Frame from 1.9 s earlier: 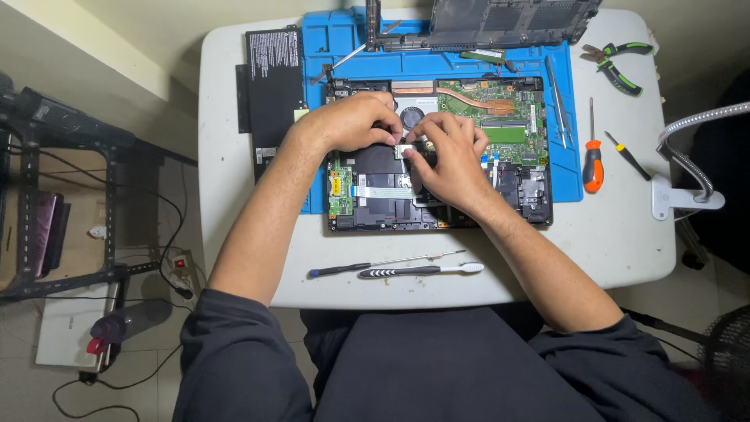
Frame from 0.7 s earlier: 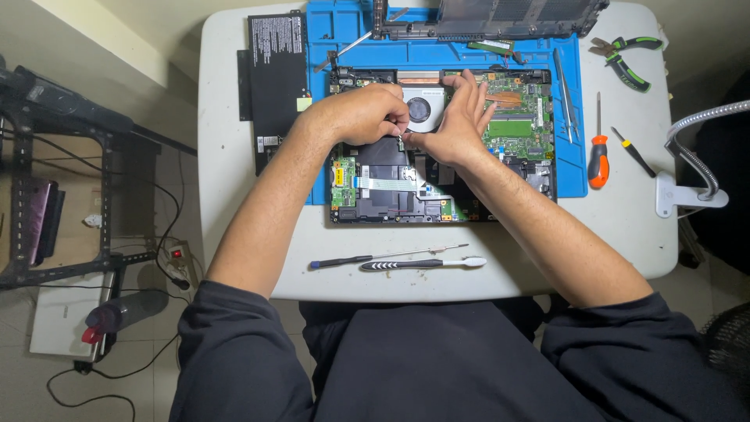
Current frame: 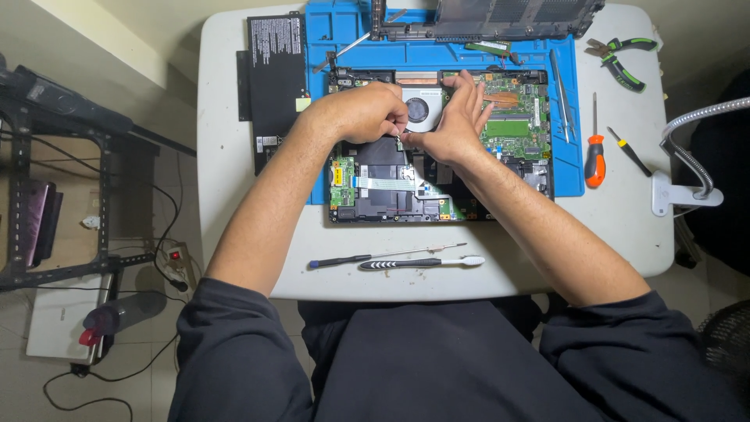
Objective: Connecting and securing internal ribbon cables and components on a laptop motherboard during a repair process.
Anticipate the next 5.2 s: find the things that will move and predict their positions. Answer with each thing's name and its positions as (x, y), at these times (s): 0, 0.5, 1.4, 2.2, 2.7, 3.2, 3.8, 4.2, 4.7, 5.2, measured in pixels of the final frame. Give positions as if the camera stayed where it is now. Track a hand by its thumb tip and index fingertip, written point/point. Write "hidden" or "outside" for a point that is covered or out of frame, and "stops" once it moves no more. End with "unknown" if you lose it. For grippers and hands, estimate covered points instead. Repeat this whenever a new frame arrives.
left hand: (397, 132)/(396, 137) (396, 132)/(394, 137) (395, 134)/(399, 138) (387, 147)/(402, 143) (425, 144)/(427, 138) (423, 139)/(427, 133) (422, 138)/(425, 132) (421, 144)/(422, 141) stops
right hand: (404, 138)/(444, 86) (404, 139)/(445, 87) (405, 140)/(445, 87) (423, 168)/(429, 142) (422, 173)/(440, 145) (446, 143)/(449, 135) (439, 146)/(437, 141) stops

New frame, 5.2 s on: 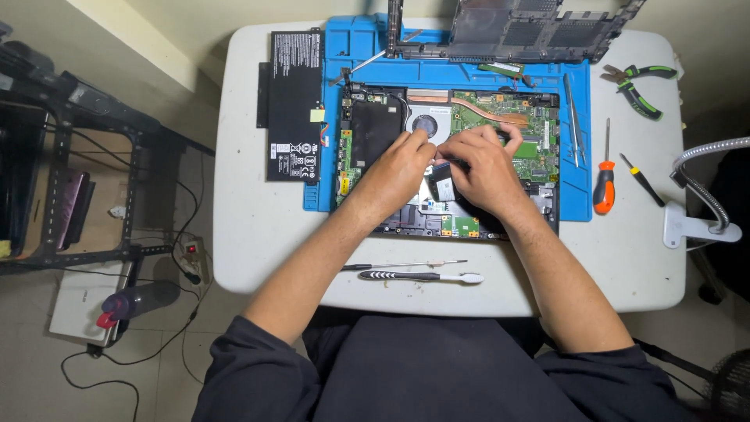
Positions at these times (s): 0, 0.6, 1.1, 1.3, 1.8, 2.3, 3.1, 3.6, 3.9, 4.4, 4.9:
wide black ribbon cable with white label: (443, 185) (443, 185) (443, 185) (443, 185) (457, 179) (449, 179) (447, 187) (448, 188) (452, 180) stops
left hand: (431, 160)/(429, 159) (423, 208)/(409, 212) (439, 222)/(433, 215) (442, 221)/(438, 211) (465, 197)/(463, 174) (460, 197)/(449, 190) (456, 212)/(446, 205) (457, 208)/(448, 199) (458, 202)/(454, 181) (464, 197)/(453, 173) (464, 193)/(451, 170)
right hand: (445, 163)/(441, 156) (490, 184)/(501, 199) (746, 403)/(696, 408) (709, 414)/outside (560, 159)/(576, 163) (465, 158)/(463, 154) (450, 169)/(447, 166) (455, 167)/(451, 166) (470, 166)/(469, 159) (468, 166)/(467, 160) (461, 164)/(460, 157)

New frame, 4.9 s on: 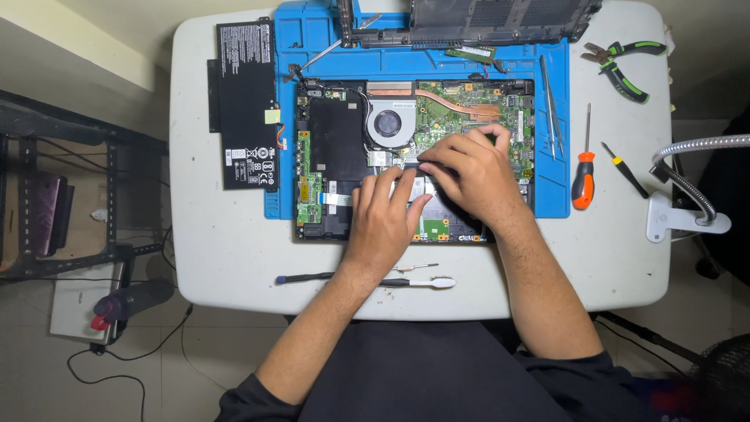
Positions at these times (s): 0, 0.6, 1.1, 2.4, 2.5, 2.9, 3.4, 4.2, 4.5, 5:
left hand: (427, 198)/(412, 173) (426, 204)/(412, 173) (421, 209)/(410, 170) (416, 203)/(398, 174) (416, 204)/(396, 187) (410, 192)/(400, 195) (414, 191)/(411, 178) (417, 196)/(409, 171) (416, 199)/(410, 172) (420, 218)/(408, 184)
right hand: (424, 165)/(423, 158) (425, 163)/(423, 157) (432, 167)/(431, 160) (415, 202)/(426, 153) (414, 207)/(426, 151) (412, 198)/(425, 149) (424, 174)/(427, 147) (430, 161)/(427, 159) (431, 159)/(427, 158) (412, 163)/(408, 159)

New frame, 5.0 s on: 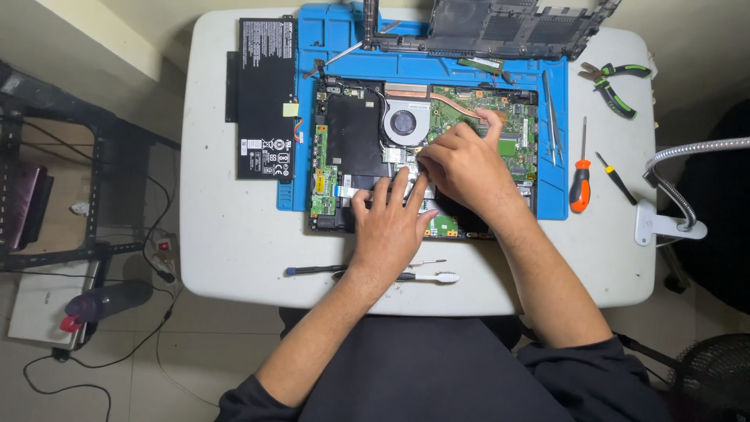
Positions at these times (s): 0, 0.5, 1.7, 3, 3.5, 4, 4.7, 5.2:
left hand: (434, 211)/(423, 179) (435, 212)/(422, 180) (398, 214)/(385, 187) (358, 139)/(389, 122) (355, 115)/(386, 109) (357, 108)/(384, 98) (430, 206)/(427, 202) (432, 239)/(434, 231)
right hand: (426, 160)/(423, 156) (427, 159)/(422, 158) (428, 169)/(411, 153) (502, 203)/(493, 192) (503, 203)/(500, 192) (501, 204)/(498, 195) (503, 198)/(503, 185) (490, 171)/(485, 159)

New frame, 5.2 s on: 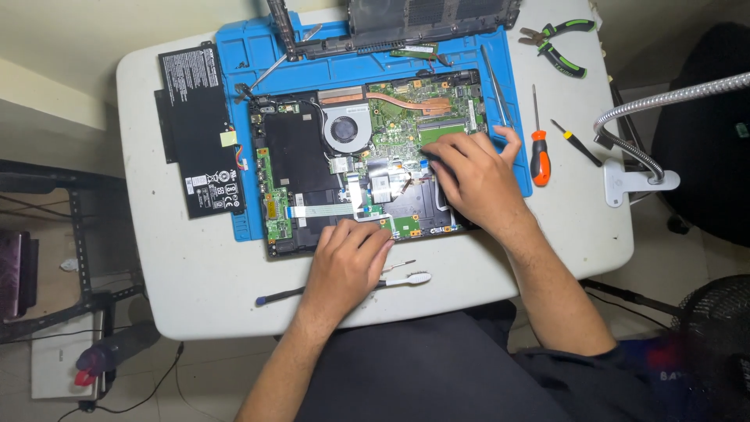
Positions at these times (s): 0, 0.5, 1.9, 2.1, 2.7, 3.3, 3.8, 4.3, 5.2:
left hand: (389, 244)/(390, 235) (400, 224)/(402, 212) (418, 186)/(424, 169) (421, 173)/(428, 163) (423, 171)/(420, 166) (423, 174)/(422, 167) (421, 176)/(422, 172) (419, 177)/(423, 172) (405, 182)/(406, 175)
right hand: (436, 162)/(429, 151) (445, 169)/(431, 173) (428, 148)/(427, 144) (435, 151)/(435, 146) (429, 169)/(433, 164) (431, 167)/(432, 170) (431, 168)/(433, 174) (431, 161)/(436, 169) (432, 159)/(435, 161)

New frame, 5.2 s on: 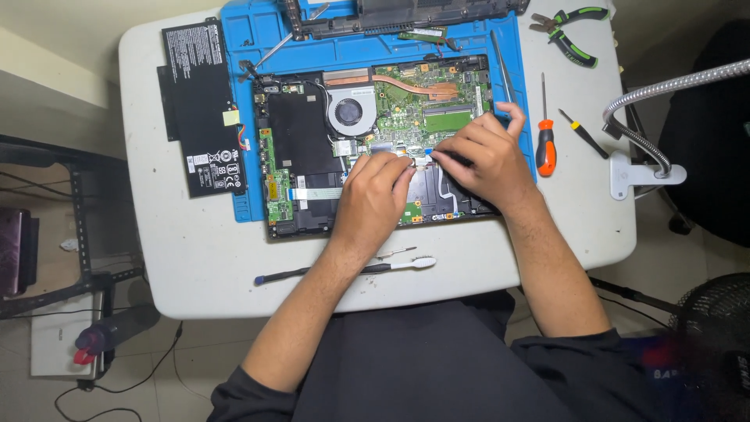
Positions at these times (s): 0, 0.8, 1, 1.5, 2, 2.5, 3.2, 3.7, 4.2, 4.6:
left hand: (410, 168)/(412, 162) (404, 181)/(405, 174) (397, 195)/(399, 187) (398, 211)/(400, 205) (416, 186)/(417, 176) (439, 170)/(435, 147) (441, 168)/(430, 162) (436, 171)/(422, 167) (439, 169)/(422, 163) (456, 178)/(436, 161)
right hand: (438, 147)/(441, 149) (430, 148)/(432, 150) (430, 148)/(432, 151) (427, 154)/(439, 162) (445, 151)/(446, 138) (448, 153)/(450, 152) (445, 146)/(446, 143) (441, 148)/(443, 146) (449, 143)/(447, 124) (451, 154)/(465, 118)

